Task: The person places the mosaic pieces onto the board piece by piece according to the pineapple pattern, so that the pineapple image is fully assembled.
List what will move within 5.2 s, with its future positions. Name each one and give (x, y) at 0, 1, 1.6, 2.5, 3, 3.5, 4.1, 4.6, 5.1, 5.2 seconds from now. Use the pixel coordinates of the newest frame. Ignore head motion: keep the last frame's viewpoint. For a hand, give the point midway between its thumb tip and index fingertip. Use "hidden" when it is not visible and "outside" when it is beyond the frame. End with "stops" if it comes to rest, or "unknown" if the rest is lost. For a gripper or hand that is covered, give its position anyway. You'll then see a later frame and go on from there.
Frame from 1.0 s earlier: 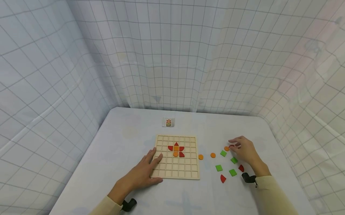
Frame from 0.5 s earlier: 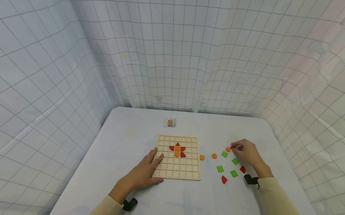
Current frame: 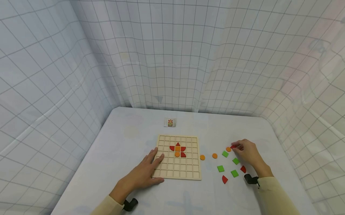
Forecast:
red quarter-circle mosaic piece: (233, 146) (221, 143) (201, 147) (178, 152) (173, 151) (171, 154) stops
right hand: (227, 148) (214, 145) (193, 149) (169, 153) (165, 152) (164, 153) (166, 154) (183, 150) (207, 150) (210, 151)

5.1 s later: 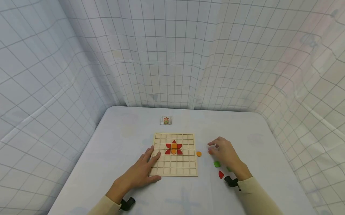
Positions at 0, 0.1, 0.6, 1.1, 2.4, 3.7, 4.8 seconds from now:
green square mosaic piece: (221, 150) (221, 150) (222, 149) (221, 150) (206, 151) (182, 158) (174, 158)
right hand: (203, 147) (206, 148) (214, 151) (214, 151) (200, 152) (176, 158) (167, 160)

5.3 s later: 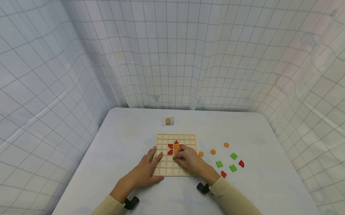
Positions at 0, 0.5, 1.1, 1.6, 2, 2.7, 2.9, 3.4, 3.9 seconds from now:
right hand: (169, 160) (174, 159) (185, 156) (193, 154) (194, 155) (193, 156) (193, 155) stops

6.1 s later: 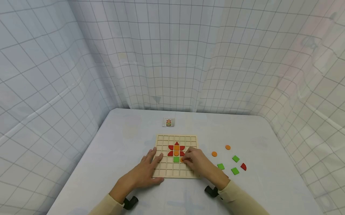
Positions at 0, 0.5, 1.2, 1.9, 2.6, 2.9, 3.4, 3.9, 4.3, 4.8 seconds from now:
orange round mosaic piece: (215, 154) (215, 154) (215, 154) (215, 154) (215, 154) (215, 154) (215, 155) (215, 155) (213, 155) (206, 155)
right hand: (177, 161) (177, 161) (181, 160) (191, 157) (202, 155) (206, 155) (208, 156) (208, 157) (206, 156) (200, 155)

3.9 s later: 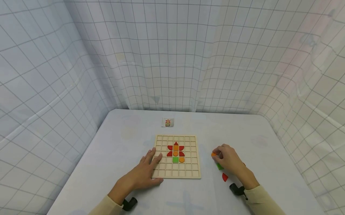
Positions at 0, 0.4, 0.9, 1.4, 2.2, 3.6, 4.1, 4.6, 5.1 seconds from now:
orange round mosaic piece: (214, 155) (212, 155) (205, 155) (196, 155) (182, 158) (169, 160) stops
right hand: (207, 156) (205, 156) (199, 155) (190, 157) (175, 158) (165, 162) (169, 160) (181, 156) (196, 151)

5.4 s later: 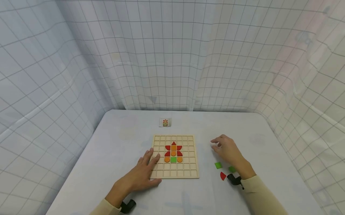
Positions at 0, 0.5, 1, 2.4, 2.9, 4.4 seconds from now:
orange round mosaic piece: (225, 146) (225, 146) (226, 146) (219, 148) (209, 149) (177, 168)
right hand: (206, 145) (217, 147) (218, 148) (212, 149) (203, 150) (171, 168)

